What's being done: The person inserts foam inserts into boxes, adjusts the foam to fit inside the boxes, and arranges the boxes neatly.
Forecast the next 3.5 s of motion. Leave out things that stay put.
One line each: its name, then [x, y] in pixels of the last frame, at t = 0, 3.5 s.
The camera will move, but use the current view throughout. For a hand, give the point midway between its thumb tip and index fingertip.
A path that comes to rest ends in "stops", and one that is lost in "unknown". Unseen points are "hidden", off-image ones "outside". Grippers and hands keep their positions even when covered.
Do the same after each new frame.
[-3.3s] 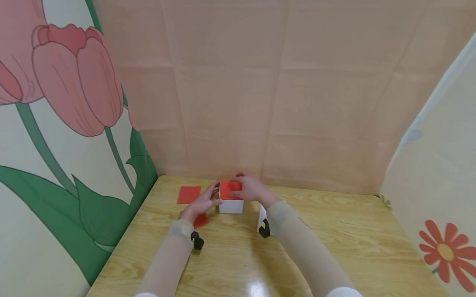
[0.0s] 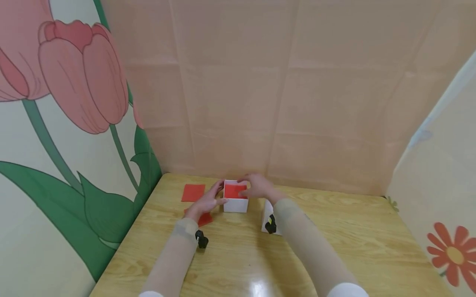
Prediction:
left hand: [235, 189] [204, 219]

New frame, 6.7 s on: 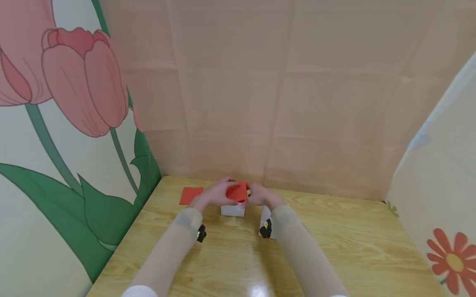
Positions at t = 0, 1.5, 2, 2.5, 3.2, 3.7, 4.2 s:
left hand: [248, 194] [247, 192] [248, 192] [241, 188] [237, 194] [238, 195] [242, 194]

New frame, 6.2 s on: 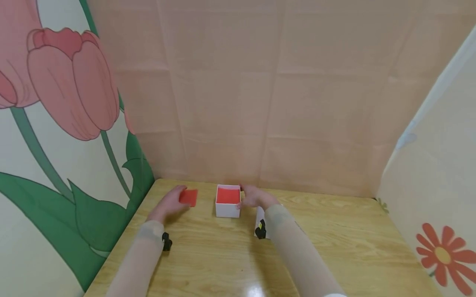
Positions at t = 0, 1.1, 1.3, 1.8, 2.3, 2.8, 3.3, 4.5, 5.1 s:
red foam square: [188, 197] [188, 201] [188, 202] [186, 203] [193, 194] [213, 192] [227, 194] stops
left hand: [197, 195] [196, 204] [195, 206] [193, 208] [203, 193] [224, 192] [236, 194] [236, 195] [240, 189]
right hand: [243, 195] [244, 198] [244, 197] [244, 197] [462, 270] [448, 259] [448, 257] [459, 266] unknown

